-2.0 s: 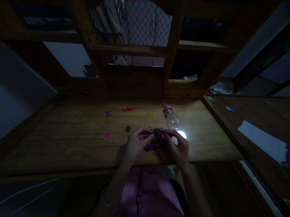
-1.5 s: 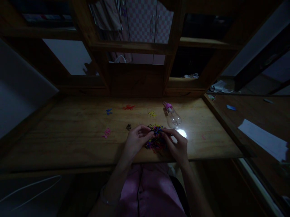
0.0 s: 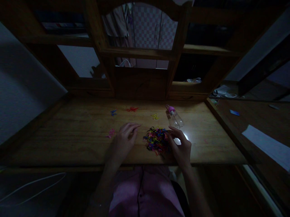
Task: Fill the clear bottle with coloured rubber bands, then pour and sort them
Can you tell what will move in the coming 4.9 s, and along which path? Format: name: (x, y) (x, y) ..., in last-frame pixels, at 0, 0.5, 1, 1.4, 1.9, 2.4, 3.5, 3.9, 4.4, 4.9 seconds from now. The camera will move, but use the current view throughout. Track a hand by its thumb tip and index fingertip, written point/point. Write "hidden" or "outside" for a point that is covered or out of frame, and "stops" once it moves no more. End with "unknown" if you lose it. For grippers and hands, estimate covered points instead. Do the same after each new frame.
blue rubber band: hidden (149, 137) (112, 112) (108, 114) stops
left hand: (137, 130)/(142, 127) (148, 138)/(151, 137) (113, 114)/(113, 109) (138, 142)/(141, 140) (148, 142)/(152, 138) (151, 144)/(154, 142) (156, 146)/(157, 145) (151, 143)/(151, 142) (156, 146)/(155, 142) (145, 135)/(145, 134)
right hand: (169, 136)/(170, 128) (166, 142)/(164, 139) (170, 141)/(168, 137) (160, 119)/(158, 117) (179, 129)/(178, 126) (167, 147)/(166, 140) (166, 147)/(164, 144) (171, 146)/(169, 142) (170, 145)/(168, 143) (168, 145)/(167, 141)

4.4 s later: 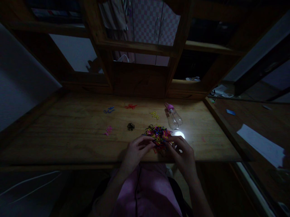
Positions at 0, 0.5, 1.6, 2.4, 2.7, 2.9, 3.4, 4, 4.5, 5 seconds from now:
left hand: (154, 144)/(154, 140) (144, 133)/(143, 132) (159, 136)/(166, 133) (164, 132)/(164, 133) (162, 135)/(161, 135) (162, 136)/(161, 137) (154, 138)/(156, 138) (121, 130)/(122, 127) (151, 131)/(159, 127) (155, 128)/(157, 129)
right hand: (169, 143)/(167, 142) (167, 143)/(166, 139) (178, 136)/(176, 136) (177, 136)/(176, 136) (177, 136)/(175, 136) (175, 138)/(174, 135) (166, 142)/(164, 139) (172, 139)/(169, 136) (177, 136)/(174, 133) (177, 136)/(175, 134)

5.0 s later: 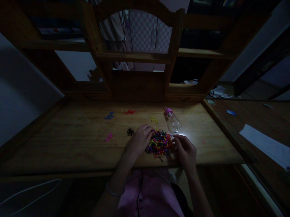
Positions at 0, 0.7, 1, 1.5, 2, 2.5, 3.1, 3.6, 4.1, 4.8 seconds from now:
pink rubber band: hidden (151, 129) (154, 132) (121, 130) (107, 137) hidden hidden hidden hidden hidden
left hand: (154, 132)/(156, 133) (151, 129)/(151, 130) (153, 134)/(153, 133) (120, 133)/(121, 130) (105, 138)/(106, 137) (102, 137)/(104, 134) (145, 142)/(149, 141) (141, 138)/(144, 138) (146, 141)/(148, 140) (146, 142)/(149, 141)
right hand: (176, 139)/(174, 137) (176, 139)/(174, 137) (156, 144)/(159, 137) (156, 140)/(155, 139) (156, 117)/(154, 116) (161, 121)/(158, 121) (161, 137)/(154, 132) (163, 134)/(159, 131) (161, 137)/(159, 134) (165, 137)/(163, 134)

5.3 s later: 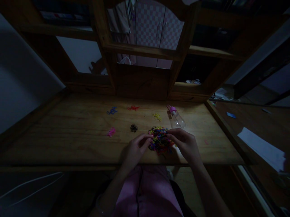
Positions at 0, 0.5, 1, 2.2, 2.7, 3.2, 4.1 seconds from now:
black rubber band: (167, 133) (157, 140) (151, 123) hidden hidden hidden hidden
left hand: (151, 140)/(153, 138) (155, 143)/(156, 140) (147, 136)/(149, 134) (146, 120)/(148, 119) (160, 139)/(164, 137) (166, 151)/(170, 147) (162, 141)/(166, 136)
right hand: (169, 135)/(168, 133) (160, 141)/(159, 138) (155, 124)/(154, 122) (183, 131)/(180, 128) (184, 134)/(182, 131) stops

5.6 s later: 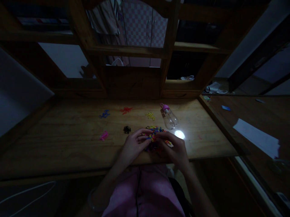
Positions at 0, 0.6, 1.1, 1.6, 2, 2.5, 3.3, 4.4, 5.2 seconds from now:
small tangle of multicoloured rubber bands: (152, 138) (153, 137) (153, 139) (152, 139) (150, 138) (152, 138) (155, 138) (154, 138) (144, 139)
pink rubber band: hidden hidden hidden hidden hidden hidden hidden (156, 136) (138, 128)
left hand: (152, 139)/(152, 133) (152, 137)/(151, 132) (153, 139)/(152, 134) (151, 139)/(150, 135) (149, 138)/(149, 134) (150, 142)/(157, 132) (152, 138)/(150, 132) (155, 137)/(156, 133) (146, 141)/(144, 141)
right hand: (160, 140)/(157, 136) (159, 140)/(157, 134) (156, 142)/(153, 134) (156, 140)/(156, 138) (158, 139)/(160, 138) (161, 137)/(163, 136) (160, 136)/(162, 135) (158, 139)/(156, 138) (140, 126)/(138, 127)

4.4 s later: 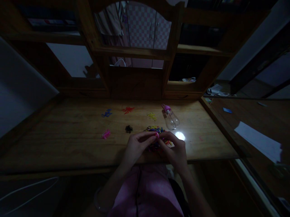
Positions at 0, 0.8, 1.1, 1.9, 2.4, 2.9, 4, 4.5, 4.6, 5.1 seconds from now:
small tangle of multicoloured rubber bands: (155, 137) (145, 139) (144, 139) (139, 138) (141, 139) (142, 137) hidden hidden hidden hidden
pink rubber band: (157, 136) (140, 127) (104, 135) (98, 143) (98, 143) (98, 143) hidden hidden hidden hidden
yellow rubber band: hidden hidden hidden (140, 134) (150, 118) (152, 114) hidden hidden hidden hidden
left hand: (156, 137)/(157, 133) (147, 141)/(145, 140) (144, 142)/(142, 138) (140, 140)/(138, 139) (140, 138)/(139, 138) (141, 139)/(139, 138) (117, 130)/(119, 131) (142, 130)/(144, 131) (150, 129)/(153, 128) (154, 130)/(157, 131)
right hand: (159, 139)/(158, 138) (143, 126)/(140, 127) (108, 133)/(107, 135) (143, 138)/(139, 137) (152, 118)/(151, 118) (155, 113)/(153, 114) (171, 132)/(170, 134) stops

